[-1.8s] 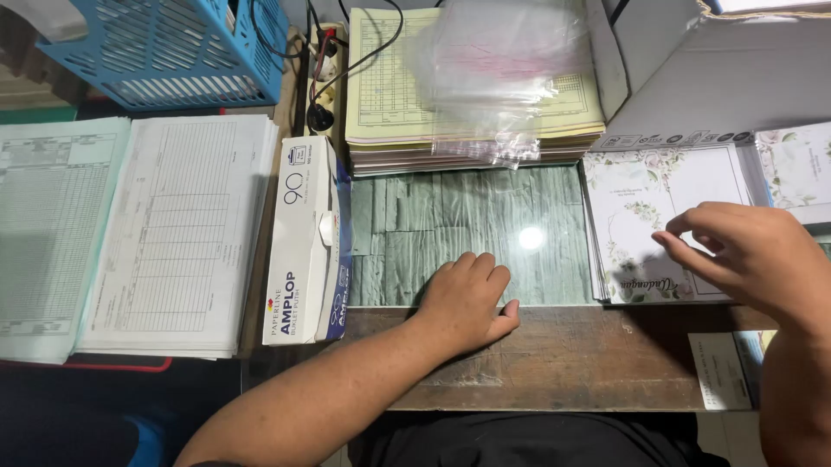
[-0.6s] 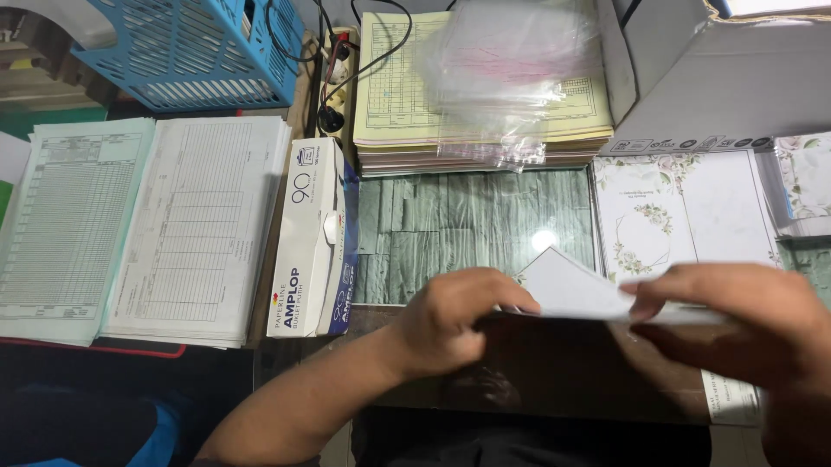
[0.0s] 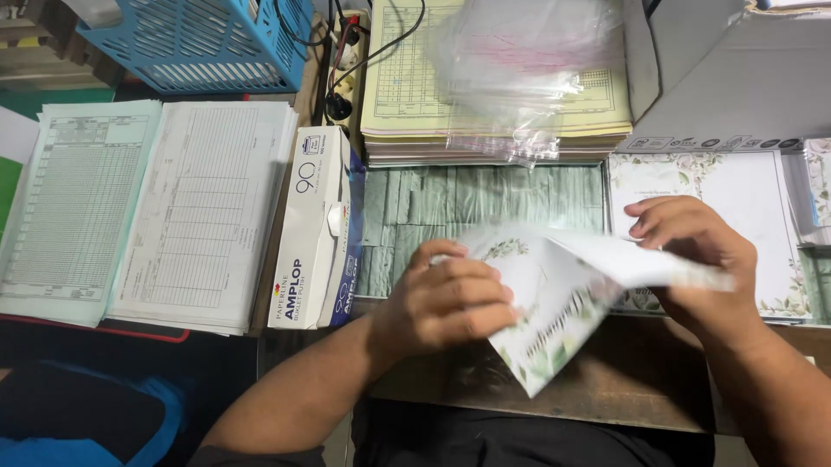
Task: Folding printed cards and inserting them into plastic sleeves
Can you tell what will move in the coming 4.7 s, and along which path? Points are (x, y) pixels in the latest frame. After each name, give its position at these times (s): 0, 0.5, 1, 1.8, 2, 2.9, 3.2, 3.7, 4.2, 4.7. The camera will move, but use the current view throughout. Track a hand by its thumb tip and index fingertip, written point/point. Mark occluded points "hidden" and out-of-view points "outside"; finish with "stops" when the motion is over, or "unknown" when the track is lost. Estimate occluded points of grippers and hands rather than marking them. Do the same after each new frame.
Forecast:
floral invitation card: (571, 285) (585, 280) (552, 268) (525, 272) (515, 267) (508, 277) stops
left hand: (513, 310)/(510, 314) (508, 320)/(494, 308) (508, 300)/(506, 252) (497, 288)/(493, 244) (462, 269)/(479, 228) (516, 316)/(497, 225) (519, 318)/(509, 227) (520, 322)/(512, 230) (516, 375)/(534, 303) (498, 367)/(529, 306)
right hand: (641, 274)/(647, 244) (659, 267)/(681, 244) (601, 245)/(614, 213) (526, 309)/(508, 252) (516, 311)/(510, 256) (520, 349)/(522, 255) (531, 320)/(523, 258) (539, 303)/(518, 252) (524, 247)/(514, 197) (546, 241)/(547, 170)

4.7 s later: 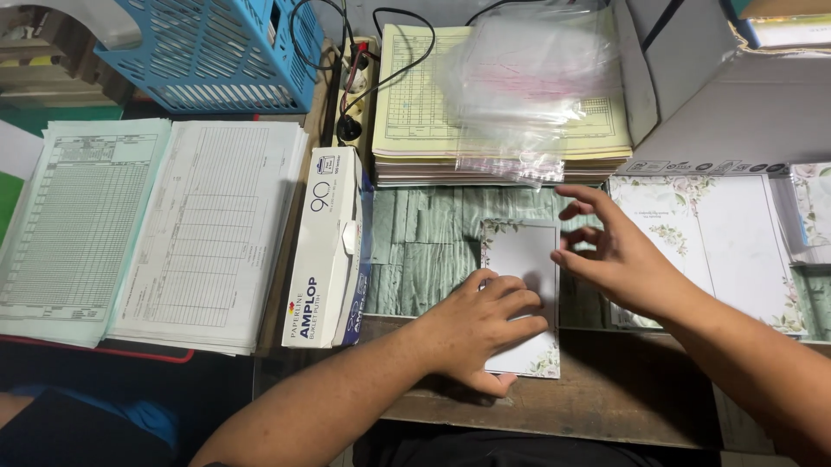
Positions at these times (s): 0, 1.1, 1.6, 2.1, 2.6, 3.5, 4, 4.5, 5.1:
floral invitation card: (522, 298) (540, 342) (538, 346) (533, 345) (536, 346) (542, 348) (576, 343) (570, 338) (670, 290)
clear plastic sleeve: hidden hidden hidden hidden hidden hidden (530, 75) (550, 67) (625, 257)
left hand: (511, 385)/(540, 324) (514, 243)/(505, 226) (428, 259)/(385, 174) (354, 261)/(311, 173) (354, 257)/(308, 172) (571, 157)/(584, 93) (520, 64)/(493, 43) outside/(524, 3) (559, 273)/(527, 154)
right hand: (556, 260)/(555, 192) (561, 321)/(547, 268) (563, 326)/(547, 271) (565, 323)/(547, 268) (560, 325)/(542, 268) (560, 322)/(554, 296) (576, 311)/(568, 300) (574, 309)/(566, 296) (706, 284)/(681, 285)

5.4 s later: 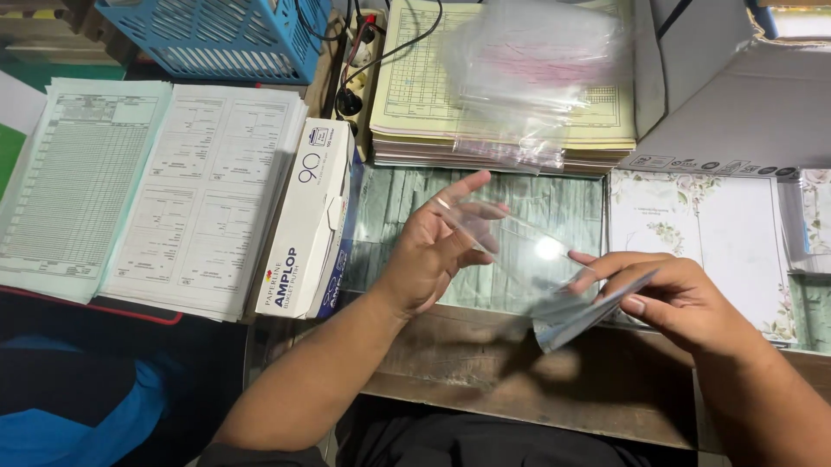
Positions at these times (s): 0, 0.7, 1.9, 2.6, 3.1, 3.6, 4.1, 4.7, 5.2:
floral invitation card: (597, 309) (562, 311) (573, 318) (559, 313) (557, 306) (565, 306) (572, 329) (565, 334) (556, 339)
clear plastic sleeve: (526, 259) (482, 244) (496, 249) (498, 245) (500, 252) (490, 258) (496, 308) (471, 291) (451, 250)
left hand: (482, 228)/(485, 176) (474, 217)/(464, 217) (470, 206)/(461, 192) (469, 202)/(472, 187) (475, 210)/(472, 194) (433, 190)/(475, 183) (488, 246)/(510, 186) (493, 237)/(488, 233) (476, 223)/(475, 208)
right hand: (623, 301)/(596, 309) (578, 270)/(585, 290) (580, 282)/(583, 298) (573, 280)/(557, 285) (575, 276)/(556, 275) (587, 268)/(597, 283) (573, 276)/(551, 277) (568, 276)/(540, 268) (564, 291)/(535, 280)

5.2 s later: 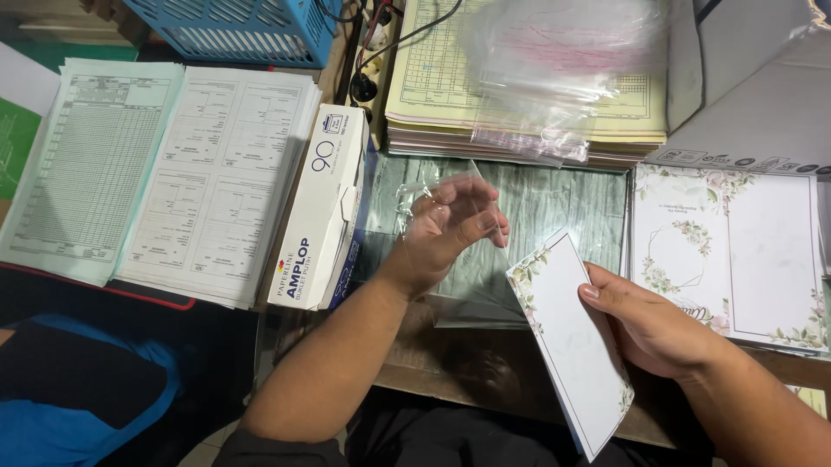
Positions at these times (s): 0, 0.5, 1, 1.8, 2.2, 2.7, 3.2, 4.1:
floral invitation card: (571, 340) (566, 327) (579, 308) (696, 322) (663, 344) (649, 349) (648, 351) (622, 387)
clear plastic sleeve: (467, 246) (450, 238) (445, 251) (489, 285) (491, 292) (509, 278) (519, 269) (507, 280)
left hand: (495, 219)/(494, 203) (469, 200)/(465, 190) (463, 206)/(462, 162) (481, 241)/(518, 193) (531, 253)/(532, 195) (518, 245)/(519, 191) (498, 231)/(498, 179) (497, 208)/(499, 192)
right hand: (582, 292)/(551, 279) (577, 280)/(579, 259) (599, 267)/(601, 243) (677, 248)/(607, 282) (598, 277)/(542, 258) (590, 269)/(544, 299) (591, 276)/(553, 319) (576, 332)/(541, 315)

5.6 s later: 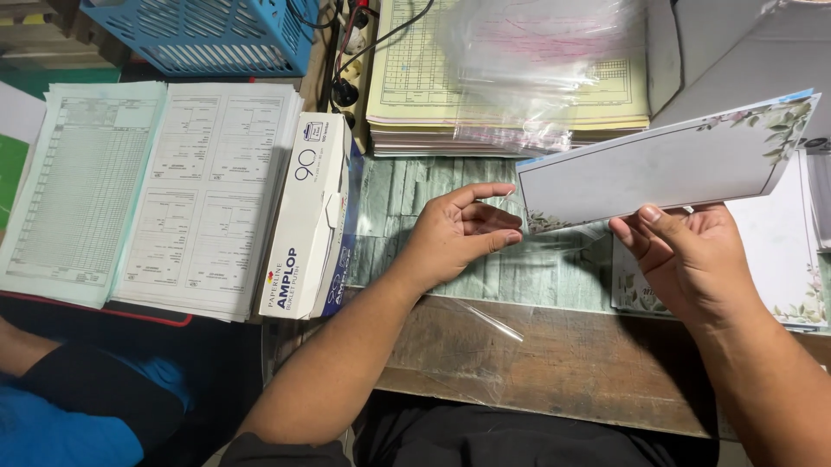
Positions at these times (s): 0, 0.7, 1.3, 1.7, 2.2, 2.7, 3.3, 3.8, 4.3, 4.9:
floral invitation card: (662, 166) (613, 178) (585, 200) (566, 224) (528, 270) (537, 260) (512, 279) (499, 295) (555, 237) (561, 224)
clear plastic sleeve: (500, 279) (494, 286) (493, 289) (498, 290) (514, 282) (523, 275) (512, 279) (507, 285) (558, 226) (565, 208)
left hand: (515, 243)/(513, 190) (511, 230)/(510, 193) (506, 247)/(500, 171) (506, 245)/(501, 174) (504, 241)/(505, 179) (513, 237)/(515, 219) (513, 233)/(517, 213) (510, 231)/(517, 211) (507, 221)/(512, 205) (499, 213)/(505, 197)
right hand: (645, 210)/(646, 221) (627, 218)/(645, 205) (619, 229)/(707, 137) (625, 224)/(652, 174) (601, 239)/(598, 213) (613, 223)/(611, 199) (612, 240)/(594, 231) (587, 254)/(582, 249) (653, 195)/(666, 142) (609, 231)/(611, 211)

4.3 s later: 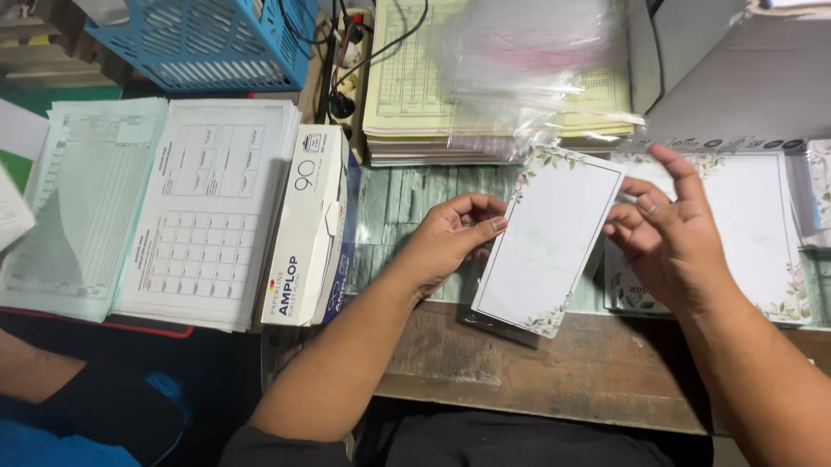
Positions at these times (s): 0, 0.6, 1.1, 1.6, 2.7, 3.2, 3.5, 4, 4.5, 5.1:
floral invitation card: (548, 241) (554, 229) (558, 232) (572, 211) (781, 227) (817, 196) outside stops
clear plastic sleeve: (551, 231) (557, 214) (567, 219) (584, 191) (791, 221) (821, 194) outside stops
floral invitation card: (721, 236) (721, 236) (721, 236) (721, 236) (721, 236) (721, 236) (721, 236) (721, 236) (706, 235) (644, 272)
left hand: (502, 227)/(506, 211) (494, 220)/(499, 204) (497, 227)/(499, 215) (506, 243)/(501, 232) (546, 290)/(534, 226) (523, 266)/(528, 231) (511, 262)/(515, 242) (513, 271)/(490, 274) (523, 283)/(510, 275) (515, 295)/(569, 278)
right hand: (640, 200)/(651, 149) (601, 235)/(602, 216) (640, 238)/(635, 225) (615, 223)/(632, 211) (823, 232)/(808, 227) unknown

